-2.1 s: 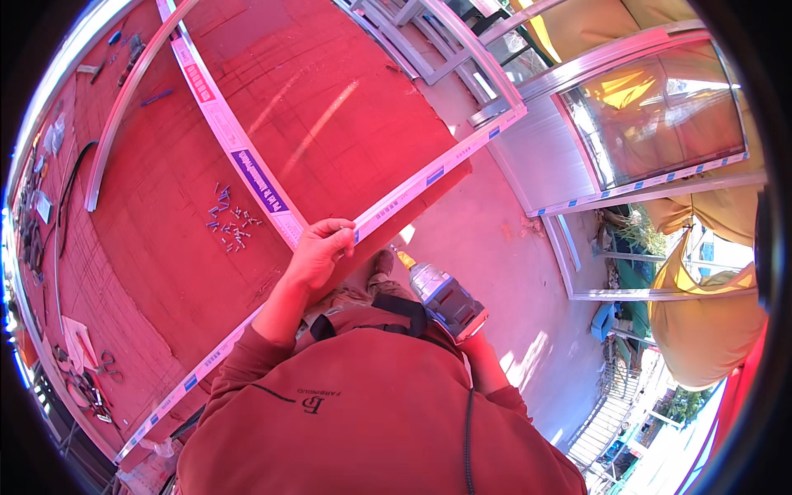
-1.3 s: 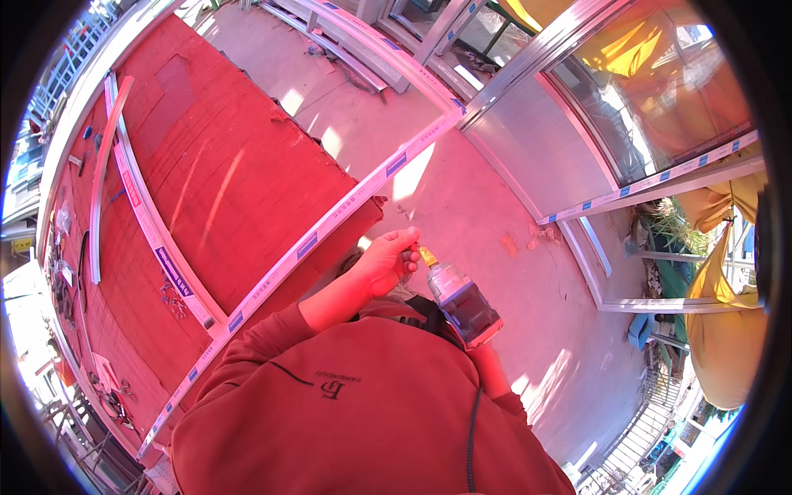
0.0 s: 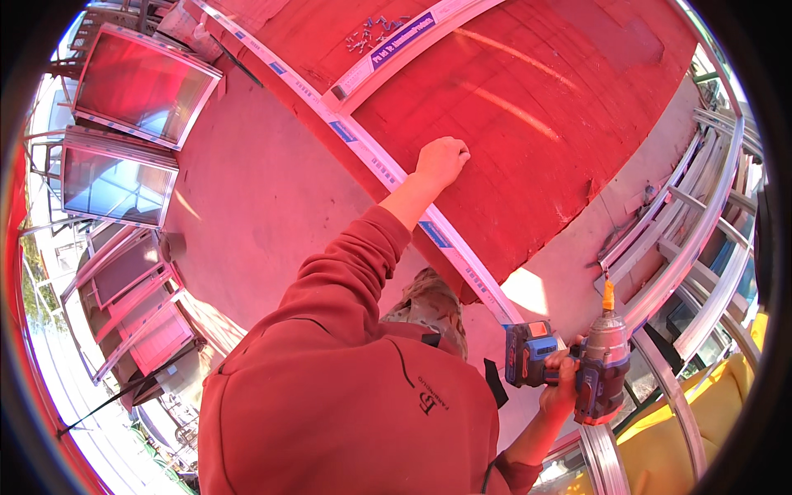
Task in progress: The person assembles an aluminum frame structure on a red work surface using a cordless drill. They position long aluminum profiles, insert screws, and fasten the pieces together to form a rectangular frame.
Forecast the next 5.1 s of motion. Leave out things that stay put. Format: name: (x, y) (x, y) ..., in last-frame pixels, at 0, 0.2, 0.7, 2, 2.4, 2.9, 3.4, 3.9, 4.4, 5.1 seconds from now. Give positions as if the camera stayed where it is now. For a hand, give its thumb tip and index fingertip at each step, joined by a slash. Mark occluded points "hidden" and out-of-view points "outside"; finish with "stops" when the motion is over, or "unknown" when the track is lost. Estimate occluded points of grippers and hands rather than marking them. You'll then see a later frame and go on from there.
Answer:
cordless drill with yellow-taped bit: (584, 366) (584, 358) (591, 340) (539, 392) (539, 391) (537, 385) (539, 374) (540, 374) (533, 400) (499, 431)
rectangular aluminum frame with printed film: (394, 177) (394, 177) (394, 177) (596, 341) (595, 340) (596, 334) (589, 324) (584, 309) (586, 321) (466, 259)
small metal screw: (608, 272) (599, 265) (601, 246) hidden hidden hidden hidden hidden hidden hidden
left hand: (467, 155)/(464, 154) (462, 150)/(459, 149) (455, 143)/(450, 135) (537, 374)/(563, 372) (536, 374)/(561, 373) (541, 372)/(562, 372) (541, 369)/(562, 372) (539, 367)/(560, 369) (536, 370)/(550, 377) (539, 372)/(542, 370)
right hand: (566, 359)/(580, 337) (564, 354)/(575, 329) (571, 339)/(580, 314) (527, 393)/(543, 398) (524, 393)/(540, 398) (519, 390)/(536, 396) (523, 379)/(538, 384) (522, 381)/(540, 386) (522, 399)/(534, 401) (493, 422)/(499, 424)

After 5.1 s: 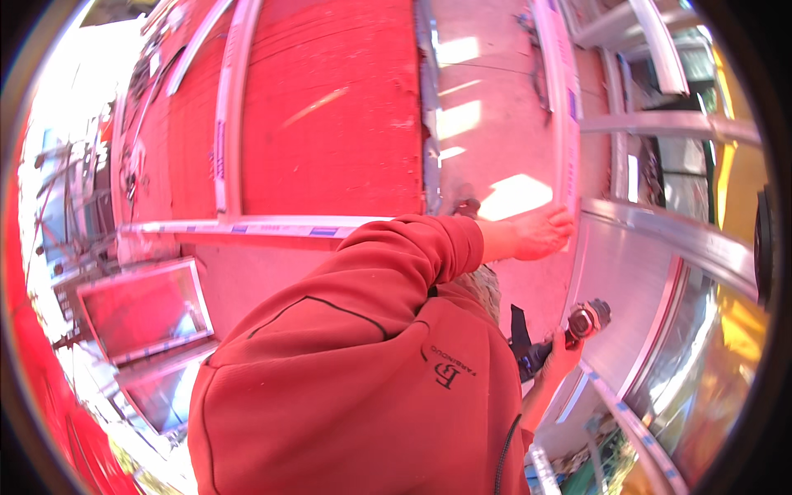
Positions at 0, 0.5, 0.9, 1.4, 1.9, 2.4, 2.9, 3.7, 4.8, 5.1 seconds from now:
cordless drill with yellow-taped bit: (574, 332) (602, 307) (574, 307) (571, 325) (566, 346) (573, 352) (576, 348) (581, 310) (594, 290) (612, 279)
rectangular aluminum frame with printed film: (340, 228) (340, 228) (340, 228) (340, 228) (340, 228) (340, 228) (544, 169) (549, 189) (572, 192) (389, 221)
small metal screw: hidden hidden hidden (563, 248) (592, 282) (597, 265) (593, 267) (563, 250) hidden hidden
left hand: (551, 247)/(553, 243) (304, 164)/(299, 161) (323, 160)/(321, 163) (564, 234)/(570, 243) (594, 266)/(593, 278) (573, 249)/(589, 216) (544, 252)/(557, 231) (551, 254)/(560, 238) (556, 261)/(567, 248) (556, 255)/(571, 224)
right hand: (558, 330)/(570, 325) (576, 312)/(596, 284) (550, 316)/(557, 307) (544, 327)/(556, 318) (541, 340)/(556, 332) (551, 344)/(558, 336) (558, 345)/(561, 340) (563, 326)/(577, 325) (591, 311)/(593, 307) (601, 301)/(614, 284)

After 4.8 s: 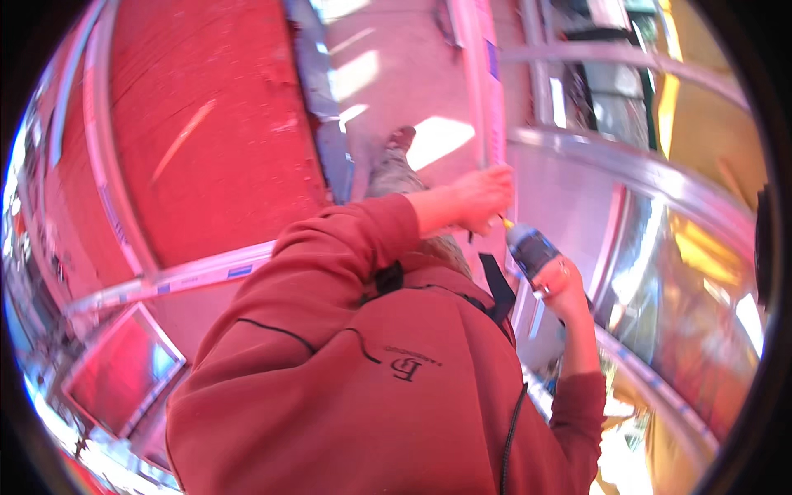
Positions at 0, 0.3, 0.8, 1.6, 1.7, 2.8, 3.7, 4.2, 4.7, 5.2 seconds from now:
cordless drill with yellow-taped bit: (536, 257) (553, 231) (560, 209) (367, 322) (369, 328) (504, 314) (488, 140) (404, 105) (401, 110) (427, 128)
rectangular aluminum frame with printed film: (493, 130) (303, 195) (292, 180) (292, 180) (292, 180) (292, 180) (461, 192) (450, 232) (483, 202) (468, 185)
small metal screw: hidden hidden hidden hidden hidden (507, 268) (454, 119) (373, 99) (368, 104) hidden
left hand: (489, 227)/(499, 211) (489, 222)/(501, 189) (152, 253)/(148, 250) (148, 244)/(158, 247) (163, 253)/(176, 261) (506, 258)/(511, 261) (455, 214)/(472, 200) (462, 240)/(450, 244) (472, 229)/(484, 215) (471, 218)/(502, 205)
right hand: (535, 279)/(537, 276) (543, 256)/(555, 238) (546, 228)/(553, 212) (356, 355)/(362, 355) (357, 359)/(364, 360) (498, 325)/(503, 304) (484, 153)/(491, 141) (405, 117)/(407, 104) (409, 120)/(407, 110) (487, 123)/(455, 132)

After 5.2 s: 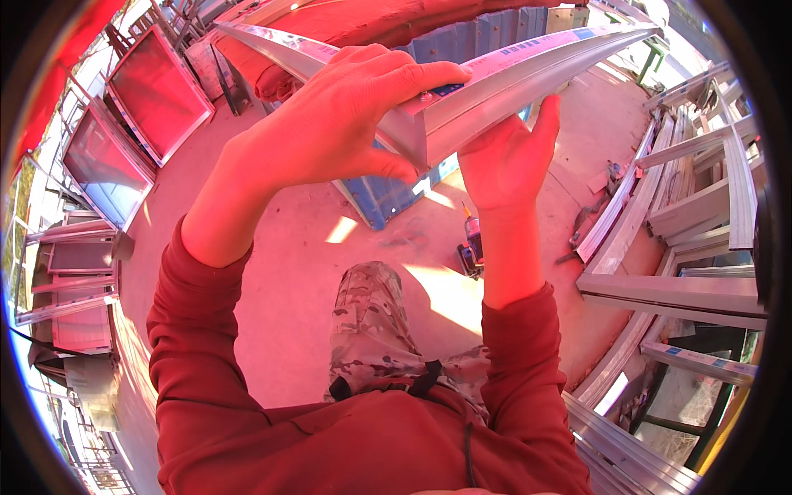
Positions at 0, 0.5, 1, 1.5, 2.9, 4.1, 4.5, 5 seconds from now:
cordless drill with yellow-taped bit: (473, 244) (473, 244) (473, 244) (473, 244) (463, 252) (414, 245) (421, 240) (422, 235)
rectangular aluminum frame with printed film: (452, 109) (452, 111) (447, 111) (415, 102) (363, 90) (466, 103) (486, 106) (465, 83)
small metal screw: hidden hidden hidden hidden (448, 205) (354, 148) (369, 144) (366, 145)
left hand: (402, 152)/(469, 76) (407, 175)/(464, 76) (407, 170)/(459, 80) (385, 180)/(413, 45) (351, 151)/(355, 36) (398, 171)/(465, 75) (409, 168)/(509, 74) (436, 128)/(444, 57)
right hand: (544, 99)/(494, 69) (533, 84)/(494, 56) (535, 87)/(495, 53) (445, 138)/(410, 125) (455, 262)/(481, 254) (379, 254)/(378, 233) (390, 251)/(389, 241) (391, 246)/(379, 227)

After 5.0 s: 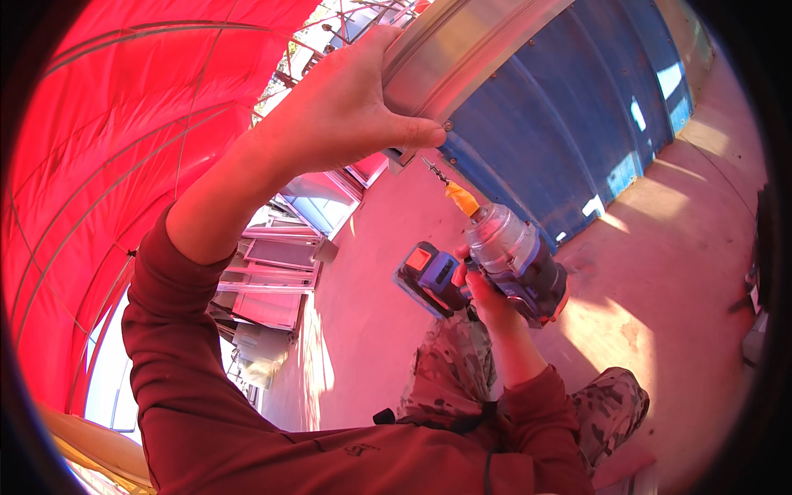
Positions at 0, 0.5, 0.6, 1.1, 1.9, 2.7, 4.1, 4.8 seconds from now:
cordless drill with yellow-taped bit: (505, 265) (499, 270) (499, 270) (497, 272) (487, 264) (489, 268) (584, 429) hidden
rectangular aluminum frame with printed film: (452, 62) (473, 58) (474, 59) (451, 65) (425, 62) (461, 56) (552, 250) (562, 186)
small metal screw: (429, 165) (425, 178) (420, 173) (422, 174) (408, 176) (417, 173) hidden hidden
left hand: (428, 132)/(414, 48) (388, 169)/(450, 133) (393, 170)/(448, 140) (378, 186)/(426, 148) (378, 185)/(437, 140) (376, 190)/(429, 145) (346, 225)/(387, 46) (405, 252)/(516, 143)
right hand: (462, 275)/(460, 251) (461, 280)/(458, 260) (460, 284)/(454, 262) (458, 283)/(457, 261) (447, 276)/(446, 256) (445, 275)/(454, 252) (589, 369)/(577, 367) unknown

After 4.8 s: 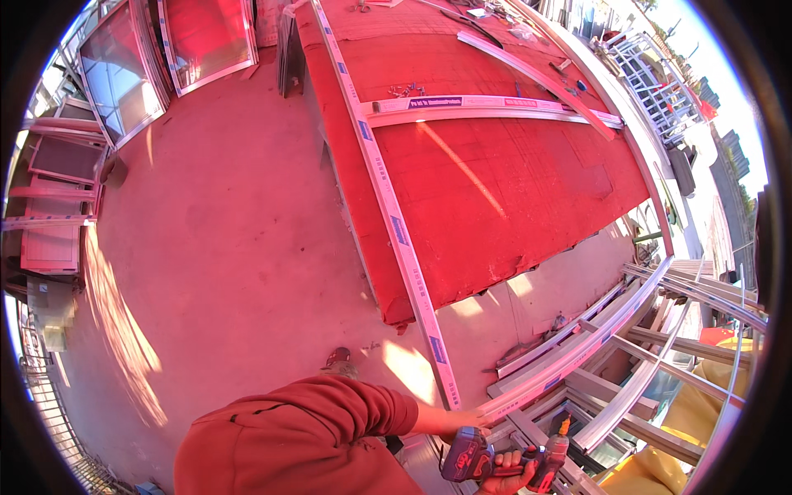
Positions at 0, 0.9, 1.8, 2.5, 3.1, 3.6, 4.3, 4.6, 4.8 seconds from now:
cordless drill with yellow-taped bit: (520, 460) (510, 272) (492, 296) (485, 441) outside (566, 488) (628, 408) (646, 372) (658, 346)
rectangular aluminum frame with printed film: (408, 260) (362, 244) (362, 244) (362, 244) (362, 244) (477, 343) (507, 310) (536, 333) (551, 339)
left hand: (468, 446)/(483, 433) (387, 102)/(386, 94) (374, 100)/(371, 96) (447, 127)/(449, 126) (488, 330)/(490, 331) (505, 366)/(503, 368) (550, 341)/(537, 343) (588, 328)/(578, 326) (594, 327)/(585, 326)
right hand: (535, 464)/(528, 457) (502, 265)/(509, 261) (480, 282)/(487, 282) (479, 426)/(490, 414) outside (565, 483)/(566, 474) (627, 403)/(624, 395) (643, 365)/(639, 361) (655, 341)/(651, 338)

